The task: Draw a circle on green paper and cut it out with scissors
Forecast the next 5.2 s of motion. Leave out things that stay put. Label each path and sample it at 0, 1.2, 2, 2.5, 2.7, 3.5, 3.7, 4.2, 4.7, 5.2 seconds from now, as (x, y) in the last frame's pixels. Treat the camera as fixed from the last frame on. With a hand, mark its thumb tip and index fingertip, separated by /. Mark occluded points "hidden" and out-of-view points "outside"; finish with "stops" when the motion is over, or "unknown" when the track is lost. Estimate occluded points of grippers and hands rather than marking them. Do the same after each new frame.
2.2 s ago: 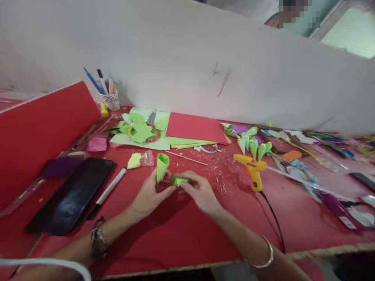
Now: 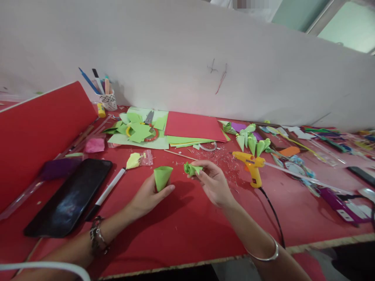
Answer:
large green paper cone: (162, 177) (168, 187) (169, 188) (170, 190) (169, 190) (168, 193) (168, 193) (166, 193) (171, 193) (176, 186)
small layered green paper cone: (192, 169) (180, 183) (179, 187) (180, 186) (179, 189) (174, 192) (174, 192) (169, 189) (174, 187) (179, 181)
left hand: (173, 184)/(167, 186) (173, 193)/(172, 191) (175, 193)/(169, 192) (176, 194)/(171, 192) (176, 194)/(172, 193) (176, 198)/(174, 196) (176, 199)/(174, 197) (181, 207)/(170, 201) (183, 213)/(174, 208) (183, 201)/(175, 214)
right hand: (196, 171)/(194, 166) (180, 184)/(176, 180) (178, 194)/(172, 184) (176, 190)/(175, 185) (175, 193)/(174, 188) (177, 194)/(172, 188) (176, 193)/(172, 190) (174, 213)/(170, 175) (169, 206)/(169, 195) (171, 199)/(167, 193)

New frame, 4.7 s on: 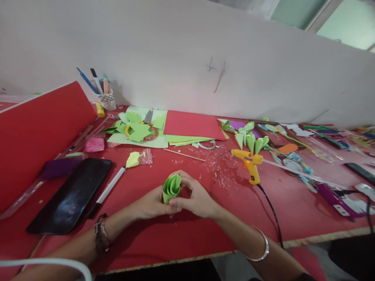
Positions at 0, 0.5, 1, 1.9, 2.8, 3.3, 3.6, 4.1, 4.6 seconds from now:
large green paper cone: (171, 190) (175, 184) (185, 171) (178, 178) stops
small layered green paper cone: (173, 185) (178, 178) (189, 164) (170, 175) (171, 180) (171, 180) (171, 179) stops
left hand: (182, 209)/(173, 205) (182, 198)/(174, 210) (182, 199)/(178, 199) (163, 175)/(166, 172) (164, 178)/(170, 175) (166, 179)/(171, 177) (165, 180)/(171, 176) (165, 180)/(171, 180) (163, 179)/(170, 181)
right hand: (168, 203)/(168, 192) (170, 196)/(166, 190) (179, 181)/(177, 182) (176, 186)/(174, 178) (181, 181)/(172, 188) (178, 181)/(173, 187) (178, 180)/(171, 183) (181, 178)/(169, 181) (179, 184)/(170, 180)

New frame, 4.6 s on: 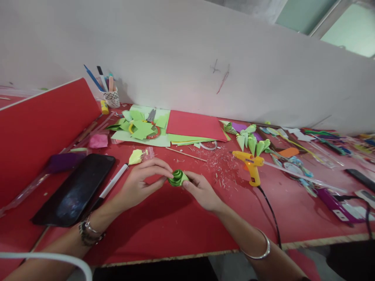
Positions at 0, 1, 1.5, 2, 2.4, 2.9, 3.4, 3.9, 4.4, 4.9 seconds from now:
left hand: (166, 176)/(172, 179) (166, 176)/(168, 168) (164, 176)/(166, 170) (166, 178)/(168, 174) (166, 176)/(167, 175) (163, 176)/(169, 175) (164, 173)/(172, 170) (162, 171)/(170, 168) (158, 174)/(172, 174) (163, 179)/(174, 181)
right hand: (181, 181)/(172, 178) (181, 182)/(174, 175) (177, 184)/(170, 181) (179, 184)/(177, 186) (180, 183)/(177, 186) (178, 185)/(177, 185) (179, 185)/(182, 187) (183, 183)/(180, 183) stops

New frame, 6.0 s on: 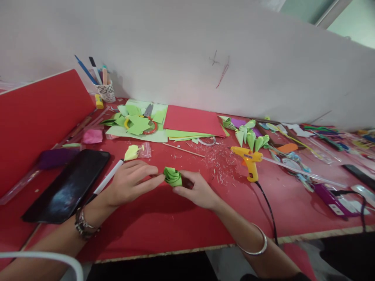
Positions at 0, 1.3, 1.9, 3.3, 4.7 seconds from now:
large green paper cone: (174, 178) (169, 176) (168, 182) (165, 175) (165, 178)
small layered green paper cone: (171, 175) (170, 178) (176, 184) (174, 173) (172, 178)
left hand: (156, 178)/(163, 180) (167, 181)/(172, 174) (165, 183)/(167, 180) (164, 179)/(166, 176) (166, 182)/(165, 182)
right hand: (171, 190)/(168, 181) (185, 172)/(179, 167) (179, 179)/(177, 180) (180, 176)/(179, 175) (177, 180)/(172, 179)

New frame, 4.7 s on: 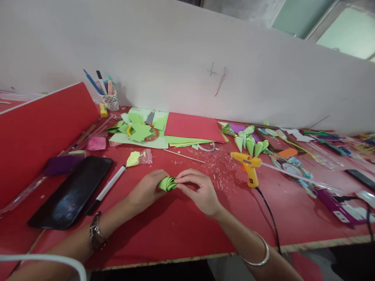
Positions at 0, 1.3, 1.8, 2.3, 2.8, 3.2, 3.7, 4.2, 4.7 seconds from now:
left hand: (167, 188)/(166, 188) (170, 190)/(166, 190) (166, 186)/(165, 187) (170, 188)/(167, 187) (170, 190)/(170, 184) (167, 193)/(170, 185) (169, 192)/(173, 186) (167, 187)/(172, 181) (171, 191)/(176, 179)
right hand: (178, 186)/(173, 185) (180, 185)/(175, 186) (180, 184)/(177, 185) (177, 188)/(174, 188) (177, 191)/(174, 177) (177, 192)/(172, 192) (179, 189)/(175, 179) (181, 185)/(174, 182) (171, 197)/(170, 174)

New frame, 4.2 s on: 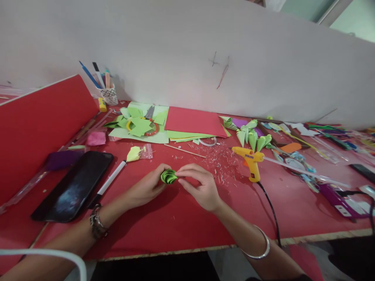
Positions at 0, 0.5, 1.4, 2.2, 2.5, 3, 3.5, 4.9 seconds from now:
large green paper cone: (168, 177) (169, 177) (176, 181) (179, 176) (185, 169) (187, 170) (187, 163) (167, 174)
small layered green paper cone: (172, 176) (171, 177) (178, 179) (181, 171) (191, 161) (194, 162) (190, 155) (165, 168)
left hand: (168, 182)/(172, 175) (171, 185)/(177, 173) (181, 190)/(183, 186) (179, 188)/(175, 198) (180, 190)/(178, 203) (181, 193)/(175, 208) (179, 191)/(176, 204) (180, 184)/(179, 184)
right hand: (181, 180)/(174, 177) (171, 191)/(170, 169) (173, 189)/(174, 175) (172, 187)/(168, 181) (180, 175)/(174, 174) (177, 187)/(172, 187) (177, 177)/(178, 180) (169, 189)/(168, 196)

